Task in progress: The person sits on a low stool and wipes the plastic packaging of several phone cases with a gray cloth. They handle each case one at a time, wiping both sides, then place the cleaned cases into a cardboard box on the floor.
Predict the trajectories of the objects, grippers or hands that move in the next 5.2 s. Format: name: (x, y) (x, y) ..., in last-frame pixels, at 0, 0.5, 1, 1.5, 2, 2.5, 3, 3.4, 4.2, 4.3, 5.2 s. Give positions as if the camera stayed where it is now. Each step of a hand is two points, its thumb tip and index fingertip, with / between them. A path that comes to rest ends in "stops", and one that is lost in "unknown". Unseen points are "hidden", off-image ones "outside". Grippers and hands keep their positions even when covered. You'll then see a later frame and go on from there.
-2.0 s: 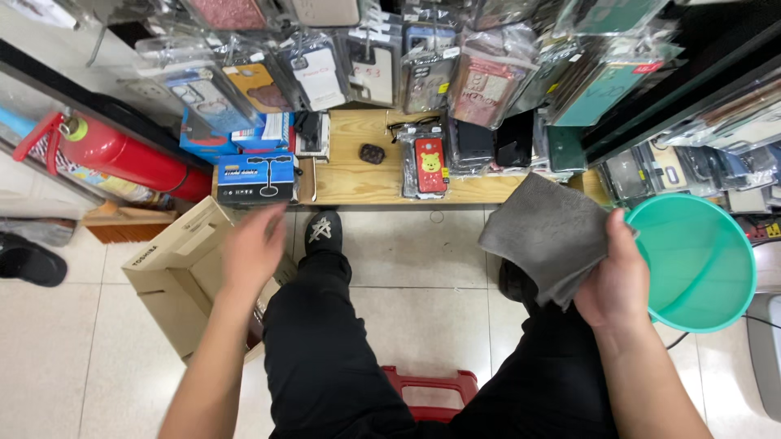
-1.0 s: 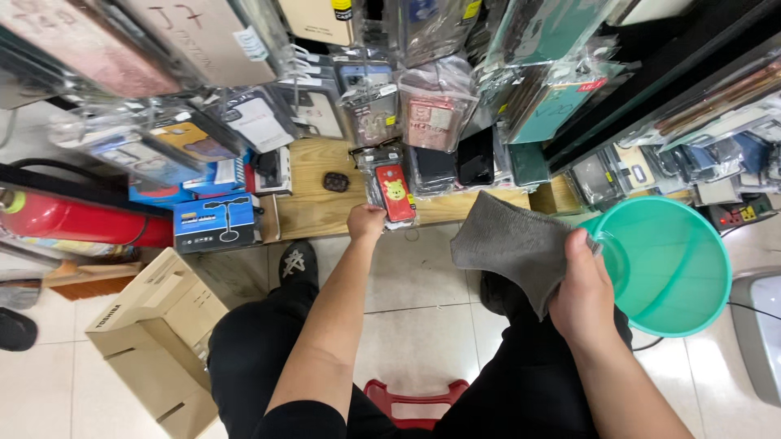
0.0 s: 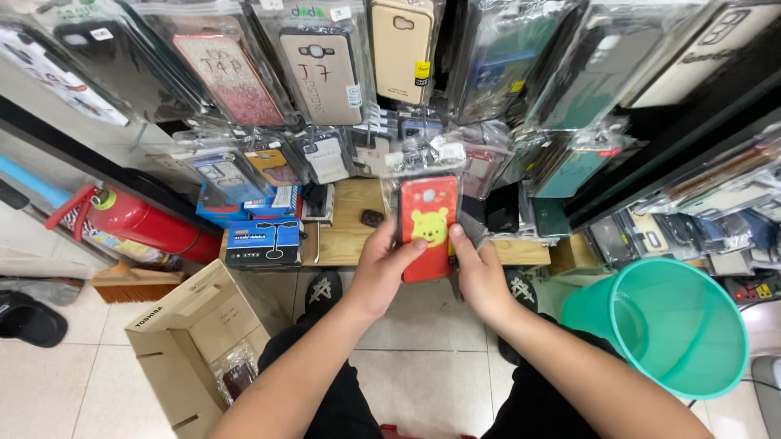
gray cloth: (470, 232) (428, 201) (413, 257) (461, 250) (427, 239) (427, 228) (406, 278) (449, 240) (414, 272) (419, 273) (416, 259)
packaged red Winnie the Pooh phone case: (428, 223) (422, 255) (411, 216) (393, 216) (428, 211) (426, 251) (371, 206) (423, 248) (389, 206) (386, 210) (399, 209)
left hand: (432, 242)/(429, 213) (422, 244)/(431, 211) (374, 227)/(405, 235) (371, 217)/(381, 195) (395, 231)/(442, 222) (410, 252)/(444, 238) (343, 221)/(358, 194) (412, 242)/(422, 222) (359, 221)/(369, 192) (357, 218)/(365, 193) (376, 233)/(379, 203)
right hand: (443, 218)/(439, 209) (416, 272)/(426, 202) (389, 332)/(378, 278) (488, 232)/(474, 226) (407, 307)/(401, 245) (418, 274)/(414, 214) (410, 341)/(382, 298) (473, 283)/(440, 221) (426, 341)/(386, 297) (450, 317)/(398, 288) (408, 316)/(386, 272)

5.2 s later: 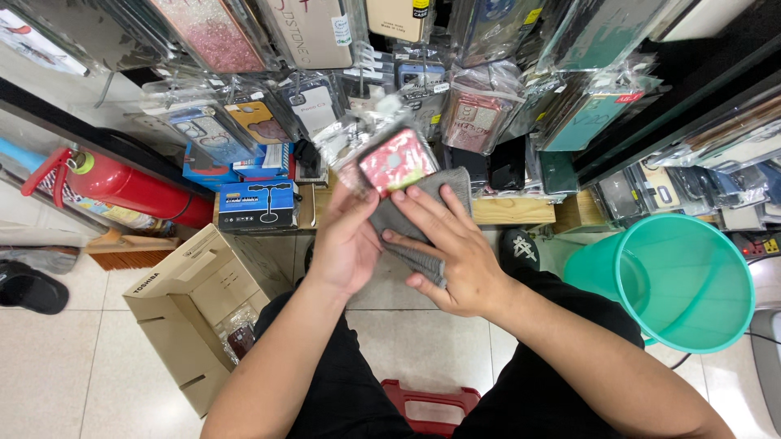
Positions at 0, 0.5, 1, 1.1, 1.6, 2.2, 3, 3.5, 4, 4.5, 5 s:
gray cloth: (415, 222) (433, 223) (461, 236) (441, 248) (445, 253) (494, 202) (486, 214) (485, 212) (484, 209) (451, 214) (417, 245)
packaged red Winnie the Pooh phone case: (395, 167) (349, 159) (403, 182) (392, 182) (403, 198) (418, 198) (431, 230) (402, 202) (437, 239) (421, 250) (417, 195)
left hand: (370, 194)/(374, 160) (307, 167)/(319, 151) (421, 218)/(404, 193) (416, 211)/(398, 183) (424, 227)/(404, 196) (435, 231)/(431, 207) (431, 243)/(445, 223) (387, 205)/(399, 186) (436, 256)/(448, 218) (424, 235)/(426, 199) (430, 243)/(428, 251)
right hand: (406, 284)/(382, 237) (452, 239)/(428, 185) (478, 175)/(444, 184) (452, 183)/(438, 194) (467, 198)/(441, 203) (534, 158)/(481, 150) (478, 221)/(462, 174) (502, 224)/(472, 170) (481, 217)/(469, 167) (451, 311)/(419, 245) (430, 312)/(395, 255)

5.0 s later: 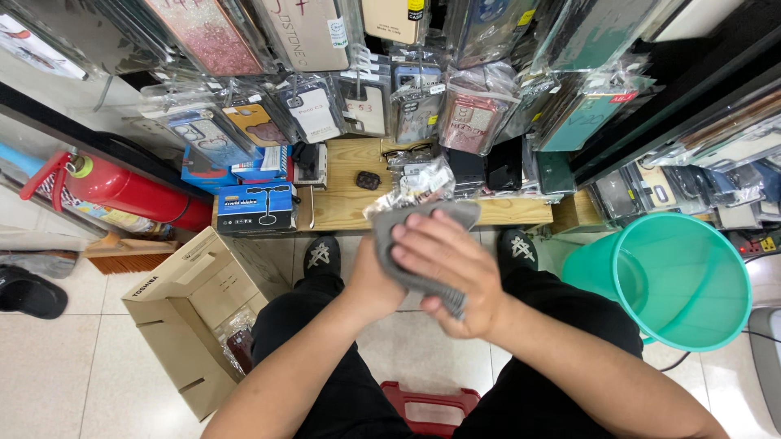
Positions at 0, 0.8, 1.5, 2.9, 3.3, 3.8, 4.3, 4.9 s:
gray cloth: (415, 244) (462, 210) (435, 244) (433, 267) (455, 225) (419, 269) (469, 214) (416, 270)
packaged red Winnie the Pooh phone case: (415, 195) (423, 226) (404, 234) (418, 206) (423, 235) (423, 207) (437, 250) (436, 207)
left hand: (428, 242)/(426, 250) (435, 251)/(437, 223) (429, 240)/(441, 218) (441, 246)/(412, 175) (442, 252)/(431, 184) (436, 233)/(423, 180) (447, 268)/(436, 188) (437, 201)/(435, 183)
right hand: (428, 309)/(393, 254) (476, 247)/(442, 188) (452, 294)/(418, 237) (469, 305)/(403, 266) (463, 253)/(436, 189) (428, 342)/(385, 272) (491, 250)/(448, 178) (429, 354)/(376, 282)

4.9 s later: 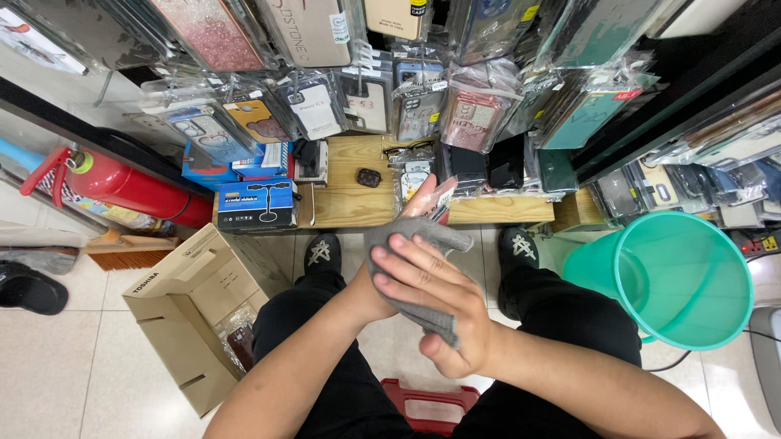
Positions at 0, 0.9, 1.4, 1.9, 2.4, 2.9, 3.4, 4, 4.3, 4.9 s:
gray cloth: (415, 268) (437, 232) (414, 281) (441, 228) (477, 192) (452, 211) (484, 196) (426, 243) (420, 262) (479, 246)
packaged red Winnie the Pooh phone case: (436, 205) (408, 244) (429, 217) (425, 264) (438, 271) (437, 274) (425, 256) (429, 223) (431, 206) (425, 252)
left hand: (436, 199)/(434, 181) (435, 258)/(422, 175) (436, 224)/(436, 177) (438, 256)/(428, 182) (434, 269)/(440, 197) (426, 268)/(424, 197) (422, 249)/(417, 183) (436, 250)/(423, 176) (439, 233)/(431, 183) (431, 235)/(420, 169)
right hand: (428, 354)/(375, 280) (423, 288)/(408, 212) (443, 366)/(377, 304) (432, 258)/(431, 198) (472, 189)/(453, 162) (446, 227)/(440, 178) (494, 182)/(468, 174) (414, 308)/(396, 241) (424, 321)/(396, 263) (519, 260)/(475, 214)

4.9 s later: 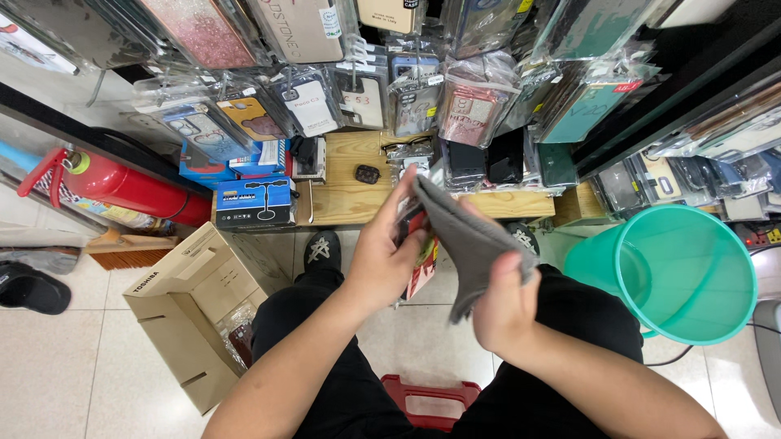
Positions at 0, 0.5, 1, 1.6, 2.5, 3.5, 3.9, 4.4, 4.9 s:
gray cloth: (473, 244) (417, 274) (473, 243) (424, 235) (461, 234) (466, 216) (441, 204) (404, 240) (430, 247)
packaged red Winnie the Pooh phone case: (420, 250) (424, 210) (419, 257) (408, 264) (410, 240) (424, 231) (422, 233) (388, 181) (333, 170)
left hand: (427, 233)/(414, 166) (428, 260)/(422, 176) (423, 245)/(425, 172) (413, 237)/(386, 173) (414, 236)/(378, 167) (411, 227)/(424, 203) (391, 205)/(425, 195) (347, 190)/(397, 174) (279, 170)/(315, 142)
right hand: (513, 258)/(469, 211) (437, 320)/(387, 265) (504, 287)/(447, 213) (435, 277)/(403, 227) (489, 252)/(444, 210) (473, 207)/(444, 170) (453, 279)/(419, 201) (374, 311)/(355, 253) (424, 237)/(408, 197)

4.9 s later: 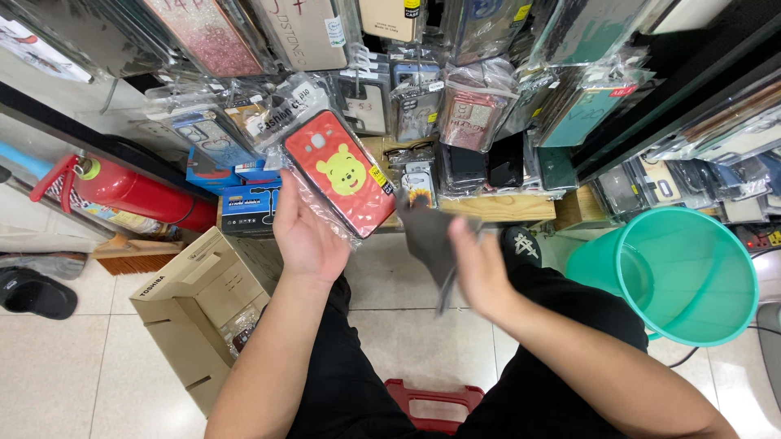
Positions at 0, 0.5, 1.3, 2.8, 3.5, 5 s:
gray cloth: (433, 244) (454, 208) (435, 254) (386, 244) (457, 170) (480, 185)
packaged red Winnie the Pooh phone case: (338, 171) (405, 208) (394, 202) (364, 189) (448, 261) (399, 208)
left hand: (286, 171)/(320, 144) (396, 203)/(403, 171) (424, 223)/(405, 193) (340, 192)/(365, 169) (452, 251)/(450, 202) (377, 195)/(378, 149)
right hand: (427, 234)/(411, 196) (444, 205)/(430, 174) (440, 191)/(432, 203) (382, 301)/(367, 268) (485, 178)/(452, 140) (493, 182)/(484, 158)

